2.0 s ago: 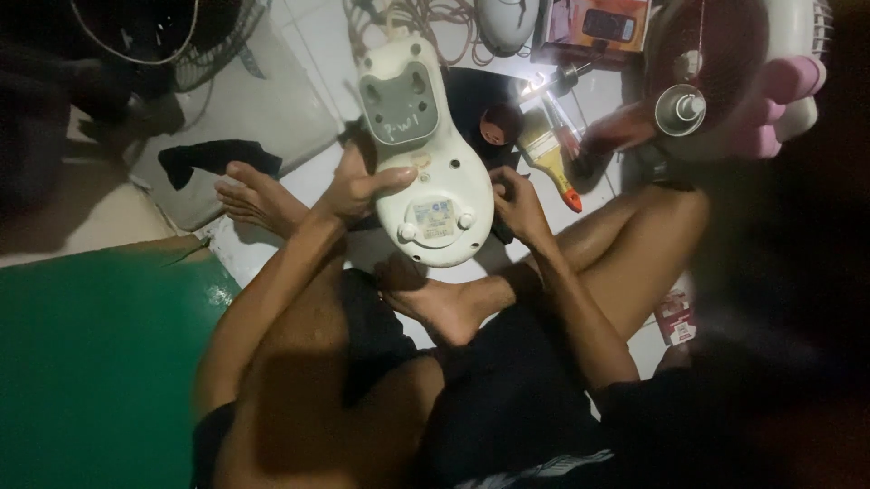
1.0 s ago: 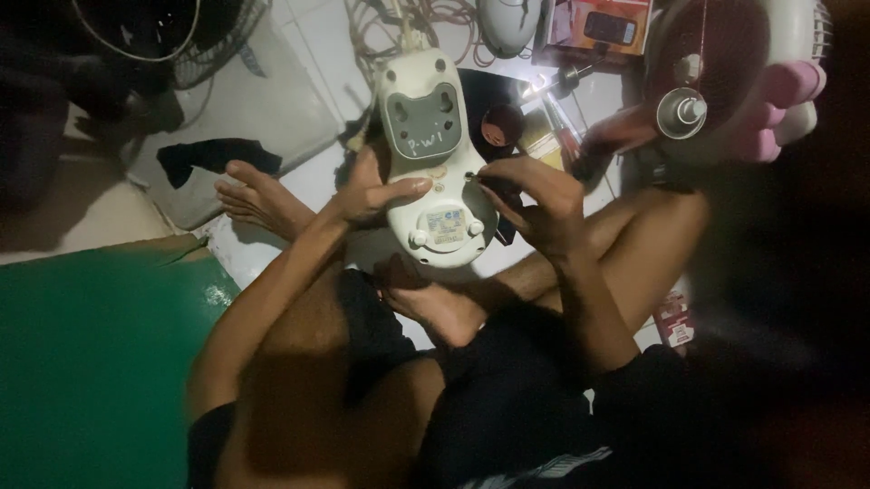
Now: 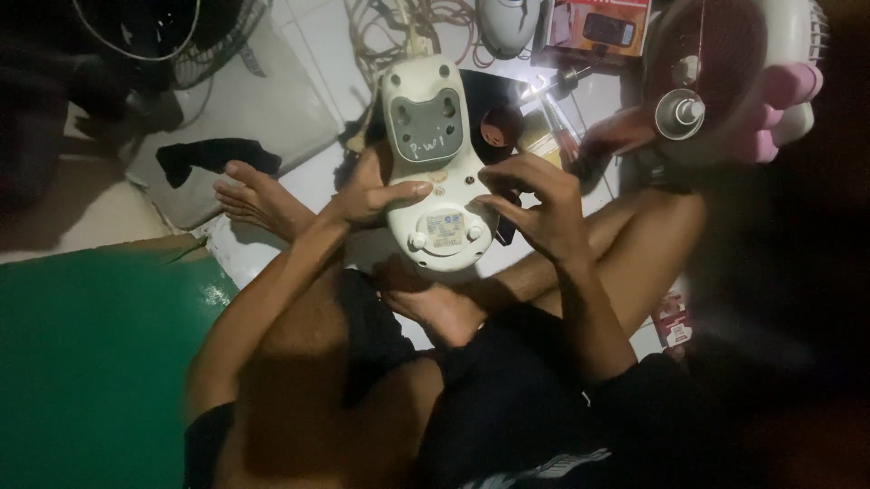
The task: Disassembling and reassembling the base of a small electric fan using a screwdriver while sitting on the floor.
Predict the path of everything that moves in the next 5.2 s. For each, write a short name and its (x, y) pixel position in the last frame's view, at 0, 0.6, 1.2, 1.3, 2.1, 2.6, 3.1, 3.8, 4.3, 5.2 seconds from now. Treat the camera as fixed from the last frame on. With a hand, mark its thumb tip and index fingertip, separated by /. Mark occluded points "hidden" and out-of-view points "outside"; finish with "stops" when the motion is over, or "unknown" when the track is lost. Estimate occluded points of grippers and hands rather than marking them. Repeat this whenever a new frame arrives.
dark-handled screwdriver: (504, 234) (504, 234) (504, 234) (504, 234) (504, 234) (504, 234) (504, 234) (504, 234) (504, 234) (575, 110)
left hand: (429, 191)/(436, 151) (435, 188)/(437, 146) (435, 192)/(436, 147) (437, 191)/(437, 146) (441, 191)/(440, 153) (441, 187)/(437, 155) (440, 184)/(437, 150) (438, 180)/(431, 141) (436, 176)/(437, 137) (436, 169)/(434, 145)
right hand: (475, 191)/(481, 170) (477, 188)/(475, 183) (484, 186)/(475, 179) (483, 184)/(476, 179) (486, 182)/(480, 172) (481, 173)/(480, 165) (482, 171)/(478, 165) (489, 183)/(475, 171) (502, 189)/(499, 175) (556, 150)/(564, 125)

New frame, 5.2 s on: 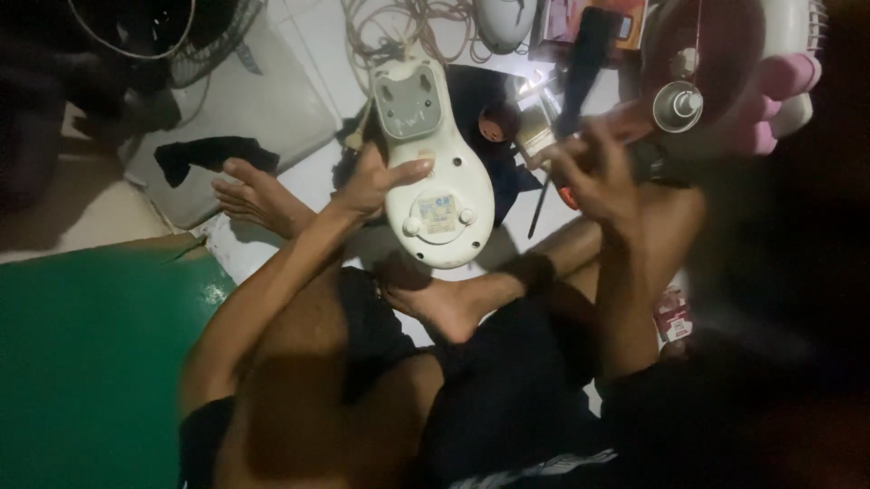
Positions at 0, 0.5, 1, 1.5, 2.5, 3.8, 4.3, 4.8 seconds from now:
white plastic fan base: (427, 160) (433, 160) (434, 158) (434, 157) (427, 154) (411, 135) (410, 140) (408, 143)
dark-handled screwdriver: (570, 111) (621, 119) (603, 138) (588, 135) (557, 151) (517, 171) stops
left hand: (436, 172)/(433, 149) (448, 176)/(439, 140) (451, 174)/(437, 141) (453, 172)/(435, 141) (431, 171)/(427, 134) (425, 149)/(407, 129) stops
right hand: (553, 152)/(560, 128) (593, 140)/(607, 109) (538, 148)/(563, 124) (505, 173)/(571, 92) (599, 170)/(619, 104) (630, 167)/(577, 124) (537, 184)/(559, 150) (535, 183)/(568, 124)

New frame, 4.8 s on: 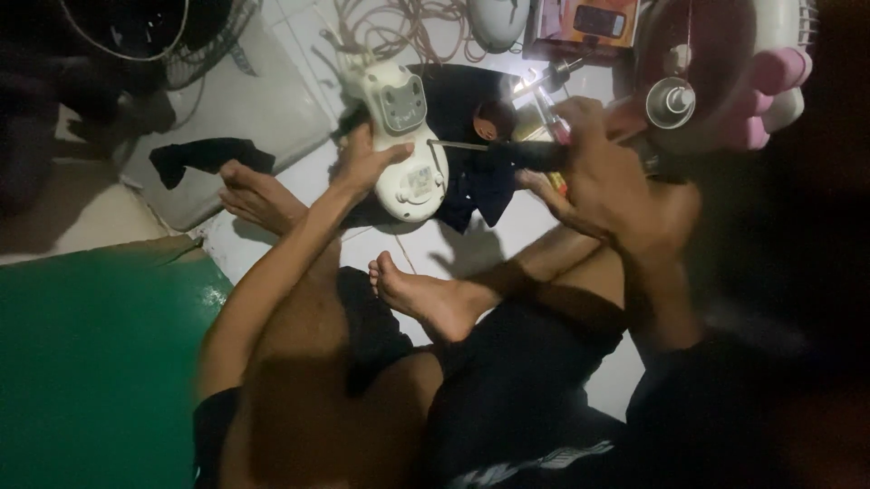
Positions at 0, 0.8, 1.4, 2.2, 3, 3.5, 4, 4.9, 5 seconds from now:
white plastic fan base: (402, 140) (402, 139) (383, 142) (418, 149) (423, 151) (426, 140) (450, 132) (444, 143) (445, 143)
dark-handled screwdriver: (510, 153) (511, 159) (478, 184) (486, 212) (486, 212) (486, 212) hidden hidden hidden
left hand: (419, 150)/(400, 127) (412, 153)/(394, 125) (388, 141)/(380, 116) (381, 175)/(397, 144) (386, 174)/(408, 139) (394, 162)/(401, 137) (412, 163)/(427, 127) (411, 171)/(428, 125) (411, 171)/(428, 127)
right hand: (527, 175)/(559, 116) (533, 187)/(555, 149) (483, 206)/(501, 196) (494, 116)/(498, 125) (497, 116)/(497, 125) (484, 129)/(485, 128) (484, 137)/(484, 138) (494, 117)/(493, 130) (496, 123)/(495, 132)

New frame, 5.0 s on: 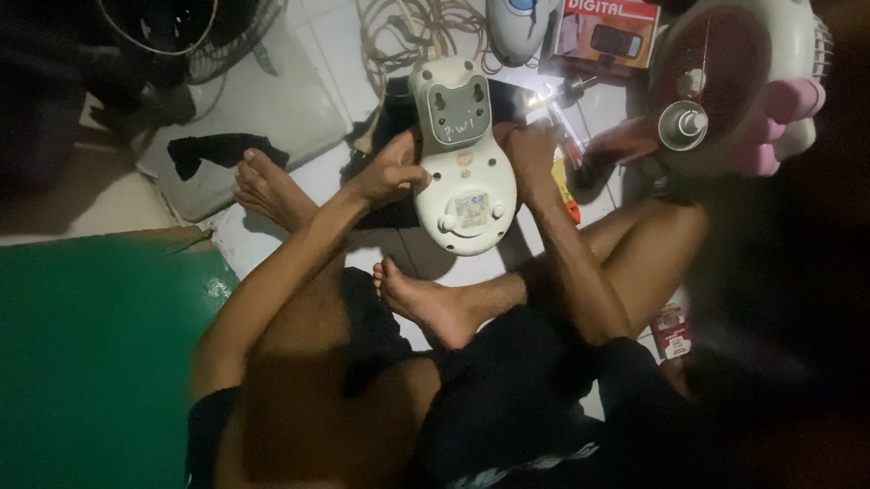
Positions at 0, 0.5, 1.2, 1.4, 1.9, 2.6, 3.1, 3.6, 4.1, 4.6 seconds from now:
white plastic fan base: (462, 155) (461, 155) (461, 154) (461, 156) (462, 160) (464, 162) (466, 157) (473, 170) (459, 150) (463, 151)
dark-handled screwdriver: hidden hidden hidden hidden hidden hidden hidden hidden (541, 194) (604, 230)
left hand: (426, 181)/(446, 137) (429, 183)/(441, 151) (430, 183)/(437, 147) (421, 186)/(434, 147) (429, 190)/(449, 140) (433, 187)/(457, 145) (449, 183)/(458, 143) (452, 209)/(467, 151) (449, 193)/(460, 147) (444, 199)/(455, 146)
right hand: (512, 136)/(510, 145) (509, 142)/(512, 140) (527, 130)/(529, 121) (519, 156)/(522, 149) (458, 190)/(454, 184) (459, 201)/(455, 182) (518, 158)/(519, 110) (485, 187)/(481, 168) (543, 197)/(563, 175) (696, 272)/(685, 223)

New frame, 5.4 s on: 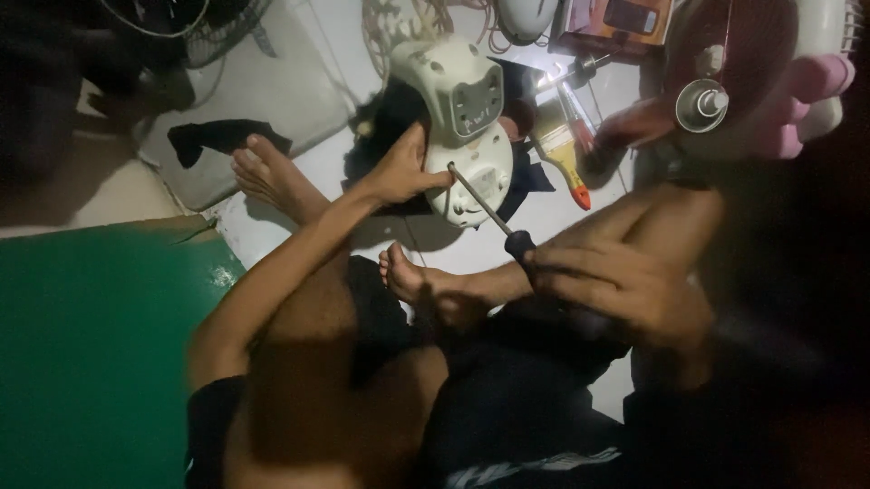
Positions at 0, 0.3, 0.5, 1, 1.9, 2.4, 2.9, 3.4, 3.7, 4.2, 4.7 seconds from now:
dark-handled screwdriver: (523, 250) (546, 241) (559, 210) (559, 163) (543, 164) (539, 165) (542, 172) (525, 171) (533, 170) (524, 171) (534, 170)
left hand: (449, 181)/(451, 136) (447, 175)/(450, 128) (450, 182)/(453, 135) (449, 171)/(449, 125) stops
right hand: (573, 298)/(548, 279) (609, 270)/(599, 241) (572, 258)/(641, 199) (612, 200)/(649, 154) (575, 185)/(623, 157) (573, 164)/(618, 137) (600, 209)/(615, 162) (620, 160)/(640, 138) (564, 187)/(597, 146) (553, 183)/(579, 151) (553, 186)/(601, 132)

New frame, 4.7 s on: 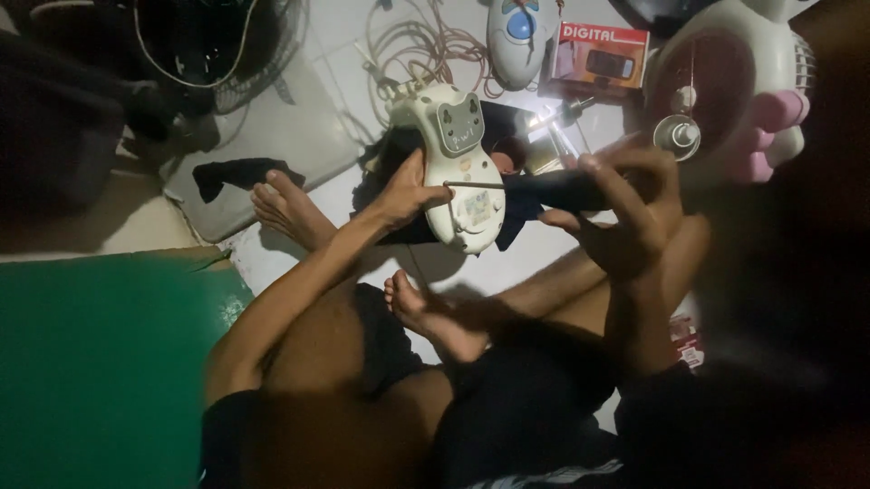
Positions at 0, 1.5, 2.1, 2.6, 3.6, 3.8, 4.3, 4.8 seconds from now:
white plastic fan base: (454, 164) (454, 159) (448, 173) (451, 185) (464, 170) (457, 167) (442, 166) (434, 167)
dark-handled screwdriver: (527, 189) (577, 207) (581, 171) (517, 214) hidden hidden hidden hidden
left hand: (452, 196)/(448, 152) (444, 193)/(441, 158) (421, 169)/(442, 160) (399, 153)/(427, 146) (423, 111)/(455, 117) (422, 110)/(451, 115) (405, 117)/(429, 99) (403, 121)/(429, 110)
right hand: (545, 204)/(585, 154) (615, 233)/(675, 189) (632, 191)/(665, 189) (489, 219)/(508, 207) (496, 160)/(498, 156) (495, 166)/(498, 162) (519, 171)/(528, 154) (502, 175)/(506, 162)

